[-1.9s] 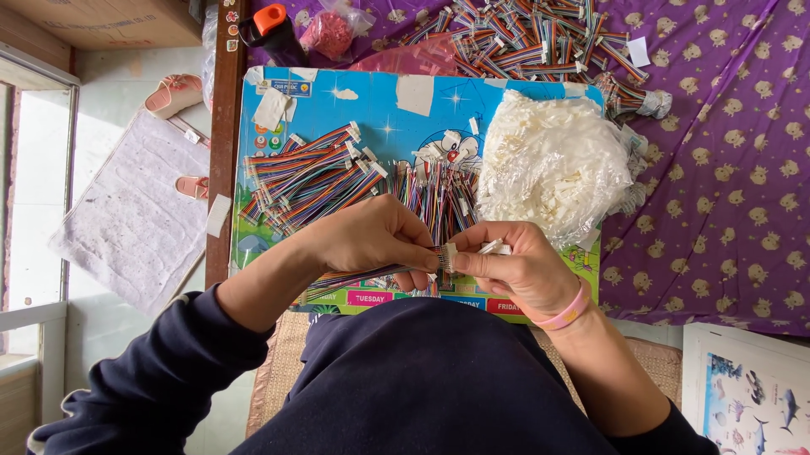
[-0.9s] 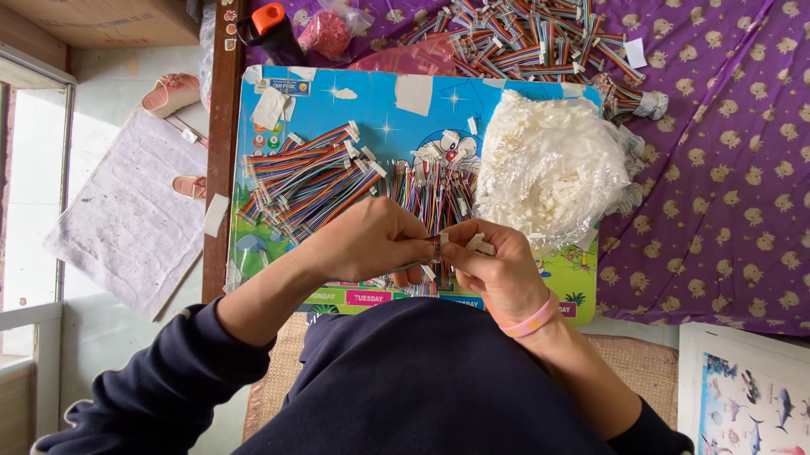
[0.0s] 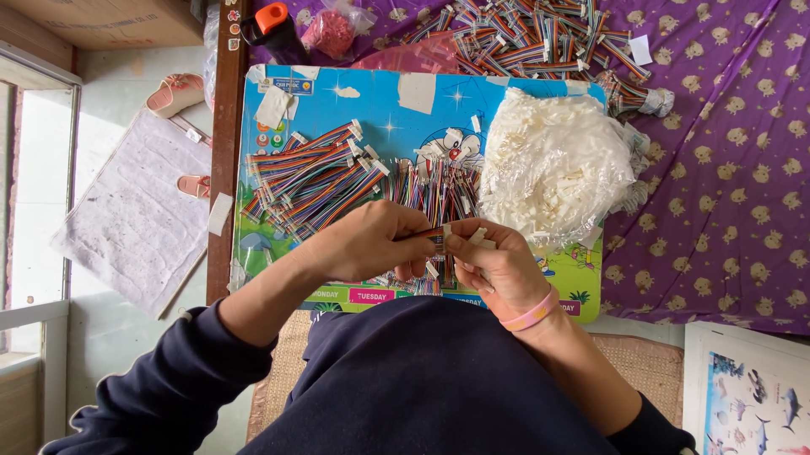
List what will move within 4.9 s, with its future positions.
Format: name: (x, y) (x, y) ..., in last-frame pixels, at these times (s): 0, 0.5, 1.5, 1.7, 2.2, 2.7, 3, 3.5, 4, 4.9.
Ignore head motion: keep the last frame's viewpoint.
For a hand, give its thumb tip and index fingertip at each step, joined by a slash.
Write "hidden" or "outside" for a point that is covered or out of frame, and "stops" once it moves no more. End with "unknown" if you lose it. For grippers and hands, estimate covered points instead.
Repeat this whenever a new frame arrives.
multicolored ribbon cable: (411, 236) (376, 221) hidden hidden hidden hidden hidden hidden hidden hidden
multicolored ribbon cable: hidden hidden (438, 208) (428, 170) (450, 205) (431, 158) (412, 167) (416, 192) (420, 260) (418, 269)
handful of small white plastic connectors: (481, 239) hidden hidden hidden (485, 270) hidden hidden hidden hidden (504, 260)
left hand: (432, 244)/(426, 266) (396, 206)/(395, 209) (439, 230)/(436, 247) (440, 217)/(438, 235) (433, 187)/(447, 204) (458, 215)/(469, 214) (450, 183)/(456, 196) (405, 123)/(417, 126) (471, 219)/(471, 233) (468, 225)/(470, 246)
right hand: (447, 239)/(446, 235) (459, 214)/(451, 213) (446, 244)/(448, 249) (444, 235)/(434, 239) (453, 227)/(447, 233) (452, 232)/(451, 246) (444, 235)/(454, 255) (441, 256)/(440, 274) (473, 184)/(462, 207) (472, 194)/(455, 203)

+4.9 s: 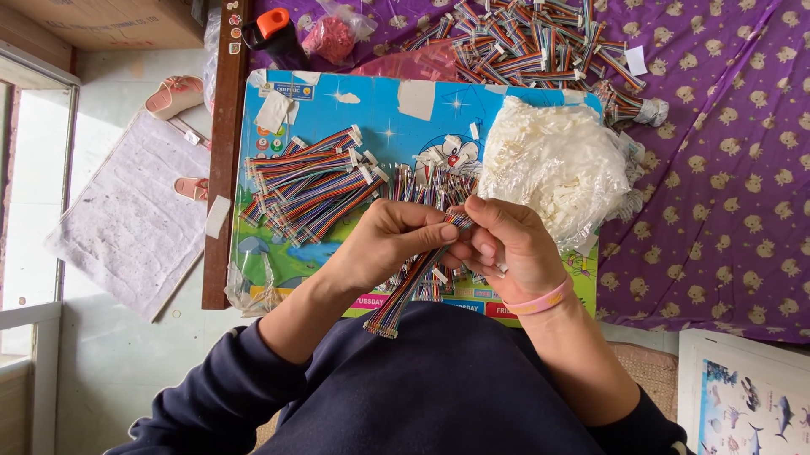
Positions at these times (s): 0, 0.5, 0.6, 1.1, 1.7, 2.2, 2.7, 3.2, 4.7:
multicolored ribbon cable: (415, 274) (395, 250) (388, 260) (387, 273) (376, 261) stops
handful of small white plastic connectors: (500, 265) (490, 239) (489, 239) (486, 263) (498, 265) (501, 265) (504, 267) (502, 253) (496, 247)
left hand: (464, 231)/(467, 252) (436, 200)/(441, 216) (441, 216)/(447, 230) (453, 257)/(454, 267) (436, 258)/(440, 265) (433, 255)/(438, 262) (437, 255)/(442, 263) (437, 252)/(443, 261) (435, 266)/(440, 272)
right hand: (468, 200)/(452, 209) (484, 217)/(456, 199) (477, 219)/(457, 204) (460, 238)/(445, 222) (466, 248)/(450, 237) (462, 244)/(447, 235) (463, 248)/(450, 238) (461, 245)/(449, 234) (458, 254)/(448, 246)

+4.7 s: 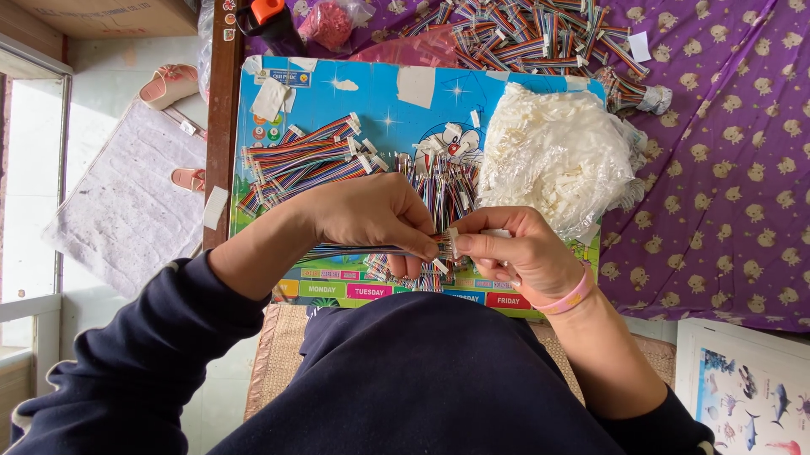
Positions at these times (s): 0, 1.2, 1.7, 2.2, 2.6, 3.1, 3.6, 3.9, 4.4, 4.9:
multicolored ribbon cable: (373, 249) (379, 257) (379, 260) (376, 255) (409, 239) (411, 216) (413, 221) (412, 219) (343, 152) (340, 163)
left hand: (437, 255)/(441, 262) (440, 244)/(439, 258) (429, 244)/(429, 266) (430, 245)/(420, 274) (436, 243)/(425, 268) (432, 216)/(426, 231) (429, 218)/(430, 233) (430, 217)/(423, 227) (388, 171)/(366, 147) (415, 201)/(406, 210)
right hand: (459, 243)/(450, 235) (457, 236)/(450, 231) (449, 240)/(441, 240) (448, 248)/(438, 234) (440, 239)/(439, 233) (450, 215)/(450, 205) (447, 219)/(445, 210) (445, 220)/(443, 210) (466, 179)/(461, 176) (475, 187)/(462, 189)

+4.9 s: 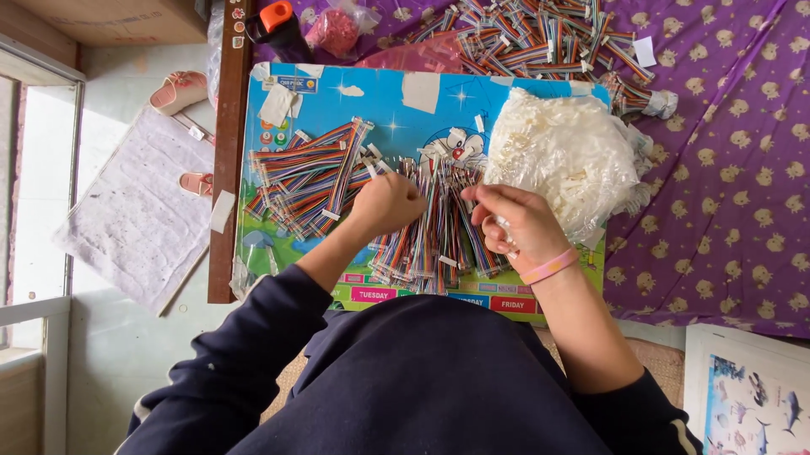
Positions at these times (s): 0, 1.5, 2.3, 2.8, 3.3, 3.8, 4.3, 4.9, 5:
multicolored ribbon cable: hidden (468, 133) (451, 129) (427, 164) (431, 243) (414, 231) (404, 243) (398, 241) (392, 236)
left hand: (418, 205)/(410, 214) (467, 192)/(464, 202) (473, 183)/(486, 182) (413, 87)/(427, 87) (478, 196)/(476, 208) (461, 184)/(463, 195) (456, 214)/(456, 220) (458, 220)/(460, 224) (454, 224)/(455, 228)
right hand: (478, 192)/(465, 194) (467, 213)/(458, 230) (467, 208)/(479, 233) (447, 233)/(454, 260) (475, 167)/(475, 191) (489, 163)/(469, 166) (470, 193)/(456, 178) (467, 219)/(455, 206) (466, 220)/(454, 210)

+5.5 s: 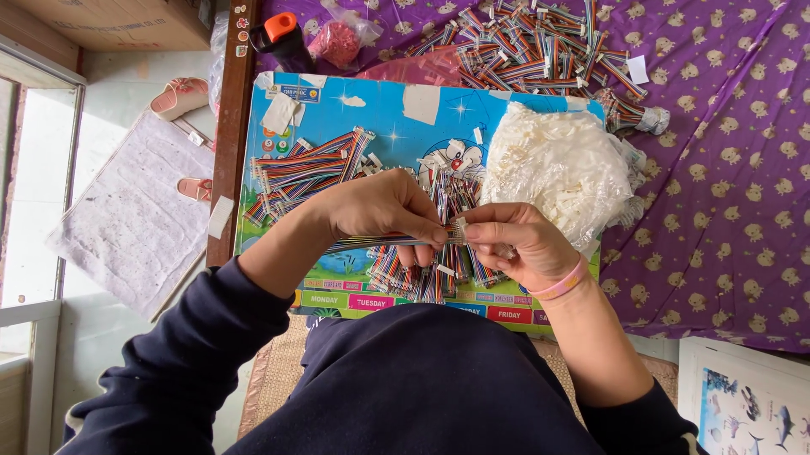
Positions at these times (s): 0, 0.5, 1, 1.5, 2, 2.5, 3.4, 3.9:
multicolored ribbon cable: (383, 240) (382, 239) (380, 245) (384, 245) (390, 256) (423, 243) (422, 224) (423, 219)
handful of small white plastic connectors: (505, 250) (503, 240) (501, 231) (501, 230) (492, 238) (493, 240) (494, 228) (488, 226)
left hand: (446, 244)/(446, 247) (447, 239)/(446, 245) (447, 247)/(449, 254) (447, 241)/(445, 248) (446, 246)/(439, 258) (441, 243)/(436, 264) (438, 231)/(433, 254) (439, 224)/(413, 239)
right hand: (471, 234)/(457, 221) (466, 231)/(454, 219) (468, 239)/(461, 230) (461, 235)/(453, 226) (455, 242)/(450, 233) (451, 240)/(447, 238) (454, 231)/(450, 222) (457, 227)/(458, 218)

